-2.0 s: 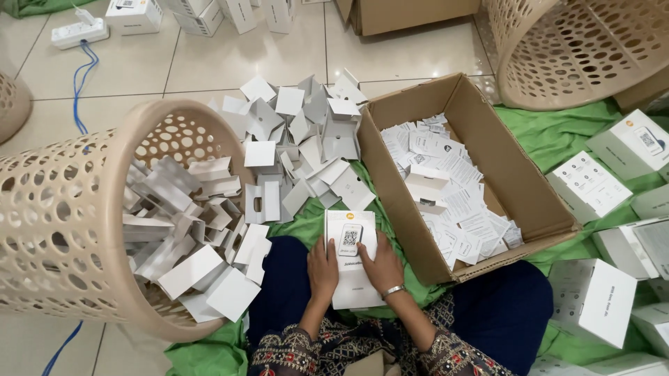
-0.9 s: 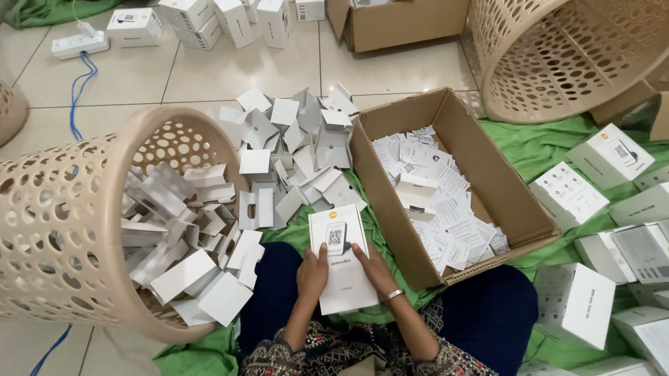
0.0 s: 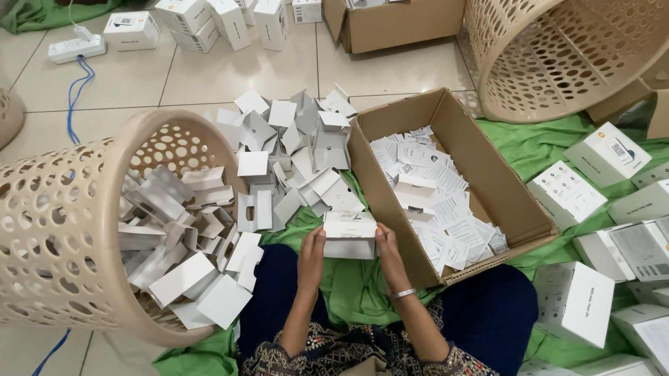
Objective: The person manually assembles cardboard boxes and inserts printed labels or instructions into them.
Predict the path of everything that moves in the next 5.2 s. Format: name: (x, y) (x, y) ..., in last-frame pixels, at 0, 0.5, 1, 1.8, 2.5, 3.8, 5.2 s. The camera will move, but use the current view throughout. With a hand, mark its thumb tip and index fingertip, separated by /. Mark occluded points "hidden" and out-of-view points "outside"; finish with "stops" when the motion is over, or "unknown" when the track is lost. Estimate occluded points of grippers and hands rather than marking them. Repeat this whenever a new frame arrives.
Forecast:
white product box with QR picture: (349, 235) (350, 235) (349, 243) (336, 229) outside hidden hidden
white product box with hinged lid: (573, 303) (573, 303) (573, 303) (573, 303) hidden (555, 284) (377, 256)
left hand: (321, 232)/(323, 227) (330, 251)/(321, 233) (330, 244)/(322, 246) (281, 226)/(280, 218) (295, 229)/(293, 221) (519, 273)/(517, 258) (352, 289)/(337, 237)
right hand: (381, 230)/(376, 223) (368, 250)/(374, 233) (363, 265)/(374, 244) (364, 206)/(364, 216) (252, 8)/(250, 32) (537, 264)/(605, 262) (398, 274)/(383, 223)

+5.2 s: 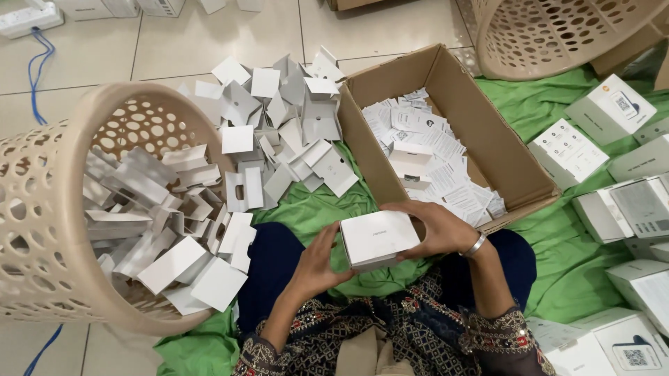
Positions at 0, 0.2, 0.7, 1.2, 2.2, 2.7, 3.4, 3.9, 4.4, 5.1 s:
white product box with hinged lid: (378, 239) (370, 240) (354, 242) (350, 236) (336, 219) stops
bunch of printed leaflets with QR card: hidden hidden hidden hidden hidden hidden hidden (402, 166) (396, 150) (407, 152)
left hand: (353, 273)/(335, 222) (327, 258)/(341, 221) (347, 258)/(322, 217) (321, 198)/(321, 196) (382, 160)/(380, 147) (405, 194)/(409, 188) (409, 192)/(410, 180) (409, 182)/(408, 159) (386, 149)/(383, 149) (393, 147)/(389, 141)
right hand: (400, 259)/(383, 206) (399, 221)/(395, 216) (395, 195)/(396, 189) (370, 189)/(367, 183) (412, 169)/(410, 162) (416, 183)/(413, 171) (405, 212)/(405, 198) (416, 170)/(420, 164) (459, 139)/(451, 142) (394, 160)/(404, 145)

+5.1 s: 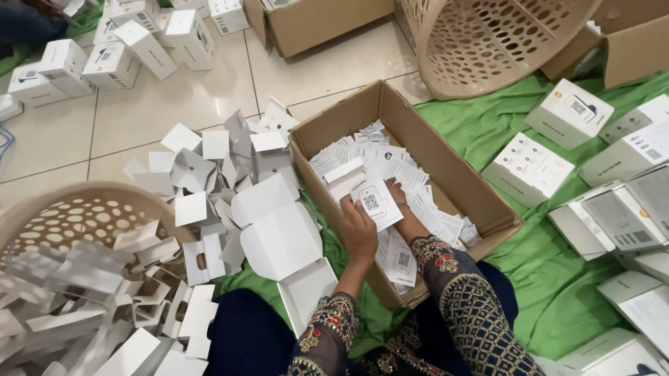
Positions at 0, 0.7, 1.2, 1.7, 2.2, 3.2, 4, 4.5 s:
bunch of printed leaflets with QR card: (374, 203) (378, 208) (388, 202) (377, 205) (375, 198) stops
left hand: (358, 200)/(355, 194) (361, 205)/(357, 198) (372, 191)/(369, 187) (365, 197)/(364, 193) (366, 204)/(364, 192) (361, 204)/(362, 193) (367, 200)/(368, 192) (367, 203)/(368, 191)
right hand: (372, 198)/(381, 180) (425, 182)/(420, 181) (408, 199)/(412, 188) (395, 236)/(398, 201) (401, 225)/(397, 220) (408, 193)/(408, 183) (417, 182)/(420, 177) (421, 185)/(420, 182)

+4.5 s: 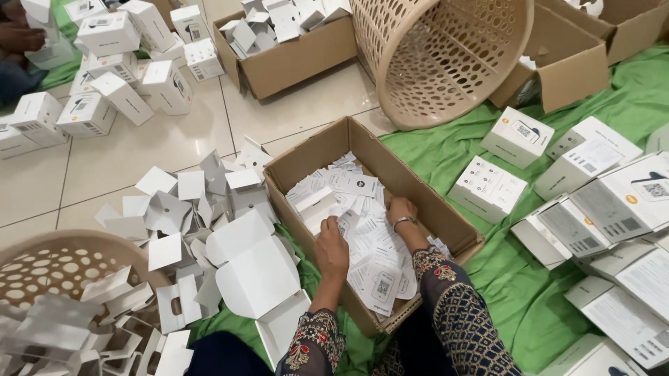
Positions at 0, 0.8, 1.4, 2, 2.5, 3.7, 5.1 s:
white product box with hinged lid: (280, 313) (280, 313) (280, 313) (297, 337) (296, 338) (303, 334) (303, 334)
bunch of printed leaflets with QR card: (343, 227) (254, 332) (296, 345) outside outside outside outside
folded white cardboard insert with slot: (179, 304) (179, 304) (179, 304) (195, 302) (190, 284) (283, 322) (317, 327)
left hand: (336, 231)/(336, 220) (243, 334)/(221, 332) (288, 331)/(283, 325) (194, 299)/(188, 296) (163, 299)/(163, 279) (251, 346)/(256, 324) (311, 321)/(307, 301)
right hand: (389, 210)/(389, 207) (328, 284)/(327, 278) (313, 330)/(312, 300) (308, 337)/(303, 322) (295, 352)/(289, 339) (315, 331)/(314, 282) (335, 329)/(346, 326)

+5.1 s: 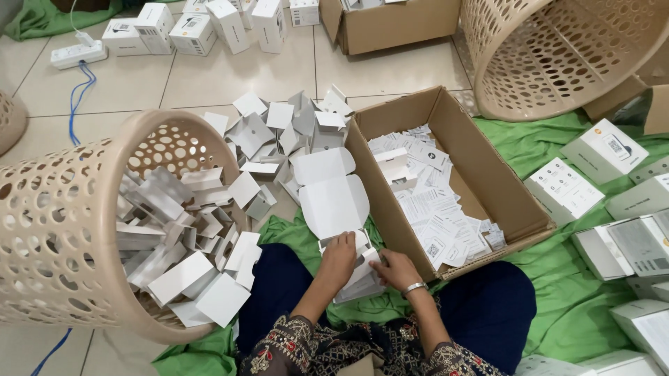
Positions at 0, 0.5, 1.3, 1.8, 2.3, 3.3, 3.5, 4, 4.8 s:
folded white cardboard insert with slot: (355, 256) (356, 252) (351, 247) (351, 253) (353, 251) (341, 264) (343, 266) (352, 273) hidden
folded white cardboard insert with round hole: (251, 194) (251, 194) (251, 194) (251, 194) (251, 194) (247, 187) (243, 182) (360, 235) (354, 253)
left hand: (350, 251)/(351, 234) (353, 244)/(353, 231) (341, 247)/(337, 230) (342, 245)/(337, 231) (337, 243)/(339, 233) (258, 209)/(258, 211) (249, 211)/(255, 204) (338, 254)/(351, 255) (326, 231)/(329, 228)
right hand: (370, 263)/(380, 265) (367, 262)/(376, 263) (356, 271)/(365, 253) (356, 278)/(358, 279) (358, 282)/(363, 271) (350, 269)/(348, 260) (354, 251)/(357, 239) (402, 229)/(388, 215) (384, 220)/(359, 219)

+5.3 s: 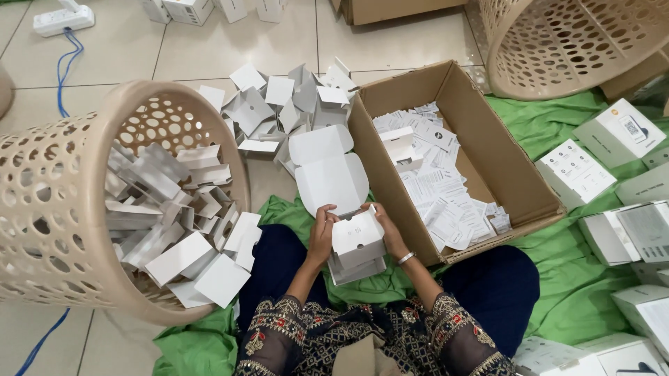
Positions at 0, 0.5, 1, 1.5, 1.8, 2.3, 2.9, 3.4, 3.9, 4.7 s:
white product box with hinged lid: (348, 238) (348, 238) (348, 238) (348, 238) (348, 238) (348, 238) (348, 238) (347, 232) (361, 240) (354, 254)
left hand: (329, 217)/(334, 207) (330, 230)/(338, 209) (334, 229)/(341, 208) (336, 226)/(348, 210) (334, 226)/(344, 213) (338, 226)/(347, 218) (335, 220)/(338, 206) (278, 192)/(306, 189) (309, 211)/(335, 203) (329, 231)/(328, 227)
right hand: (377, 213)/(362, 207) (366, 230)/(359, 210) (365, 228)/(358, 209) (358, 265)/(353, 223) (365, 252)/(357, 221) (367, 253)/(360, 222) (366, 249)/(357, 223) (376, 207)/(378, 198) (393, 206)/(374, 216) (369, 242)/(380, 247)

